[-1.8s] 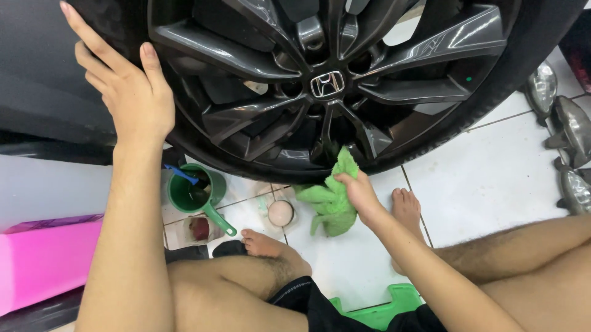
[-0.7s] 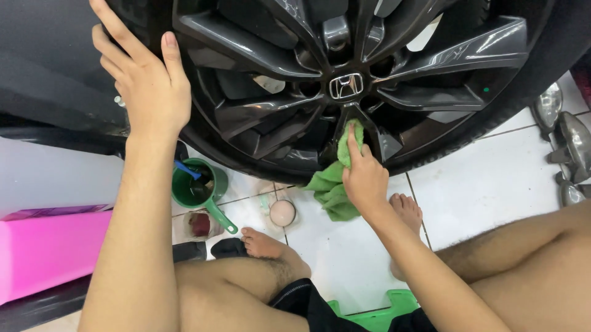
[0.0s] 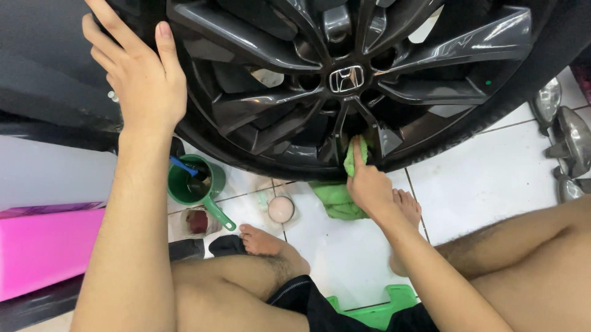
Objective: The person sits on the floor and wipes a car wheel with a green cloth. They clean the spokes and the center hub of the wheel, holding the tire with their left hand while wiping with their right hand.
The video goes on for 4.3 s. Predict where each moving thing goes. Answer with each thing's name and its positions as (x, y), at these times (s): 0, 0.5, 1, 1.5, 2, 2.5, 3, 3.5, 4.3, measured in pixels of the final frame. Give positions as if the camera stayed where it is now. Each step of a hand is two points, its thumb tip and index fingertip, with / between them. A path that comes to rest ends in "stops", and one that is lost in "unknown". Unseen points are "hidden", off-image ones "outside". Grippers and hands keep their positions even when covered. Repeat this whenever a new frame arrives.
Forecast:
green microfiber cloth: (344, 189) (347, 184) (359, 171) (358, 169) (350, 161) (357, 166) (353, 166) (345, 159) (365, 152)
right hand: (353, 178)/(357, 138) (362, 176)/(358, 140) (385, 128)/(401, 114) (380, 130)/(381, 118) (363, 113)/(365, 96) (372, 126)/(375, 108) (363, 111)/(363, 100) (361, 102)/(363, 95) (390, 103)/(402, 83)

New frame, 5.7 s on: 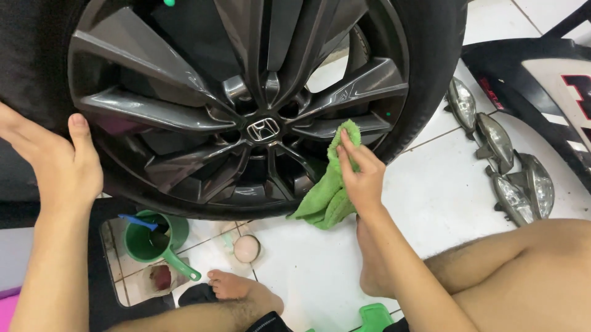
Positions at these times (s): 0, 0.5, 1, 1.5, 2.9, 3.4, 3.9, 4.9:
green microfiber cloth: (331, 187) (345, 189) (332, 192) (322, 189) (329, 196) (321, 198) (320, 199) (312, 209)
right hand: (340, 149)/(343, 133) (374, 150)/(376, 138) (349, 148)/(351, 145) (330, 146)/(331, 146) (341, 161)/(338, 154) (329, 179)/(336, 165) (328, 181)/(329, 179) (293, 196)/(291, 183)

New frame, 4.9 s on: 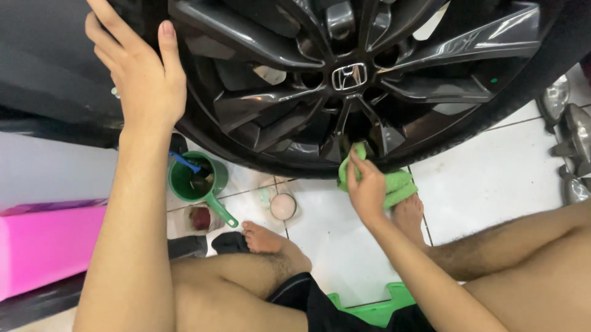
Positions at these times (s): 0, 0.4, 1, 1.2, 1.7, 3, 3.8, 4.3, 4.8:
green microfiber cloth: (369, 181) (354, 167) (348, 166) (344, 165) (338, 165) (354, 181) (344, 188) (337, 192) (338, 193)
left hand: (160, 23)/outside (161, 24)/outside (162, 23)/outside (163, 24)/outside (162, 25)/outside (160, 35)/(144, 11) (161, 37)/(147, 18) (163, 35)/(138, 11) (165, 34)/(141, 12)
right hand: (351, 164)/(351, 150) (346, 144)/(356, 139) (339, 148)/(346, 136) (343, 133)/(346, 122) (329, 136)/(326, 124) (326, 159)/(317, 148) (295, 166)/(290, 149) (293, 177)/(284, 159) (293, 173)/(283, 159)

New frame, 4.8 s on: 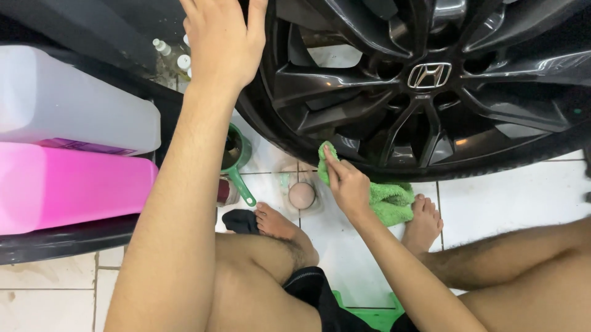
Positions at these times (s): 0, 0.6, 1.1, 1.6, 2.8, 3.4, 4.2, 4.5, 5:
green microfiber cloth: (374, 195) (373, 191) (375, 189) (373, 183) (339, 175) (336, 173) (348, 167) (342, 175) (334, 175)
right hand: (330, 165)/(324, 149) (329, 158)/(320, 143) (328, 154)/(318, 141) (324, 146)/(321, 143) (320, 129)/(314, 119) (326, 127)/(320, 116) (368, 120)/(353, 124) (314, 117)/(316, 110) (306, 119)/(300, 114)

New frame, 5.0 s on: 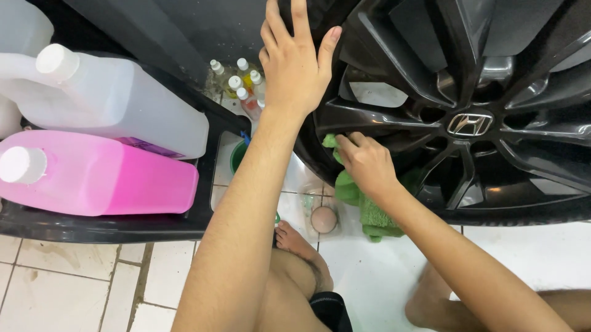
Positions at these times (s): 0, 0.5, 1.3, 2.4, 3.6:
green microfiber cloth: (368, 203) (369, 205) (365, 208) (412, 198) (434, 189)
right hand: (346, 147)/(343, 142) (340, 151)/(331, 146) (343, 165)/(343, 158) (433, 151)/(429, 137) (456, 126)/(459, 116)

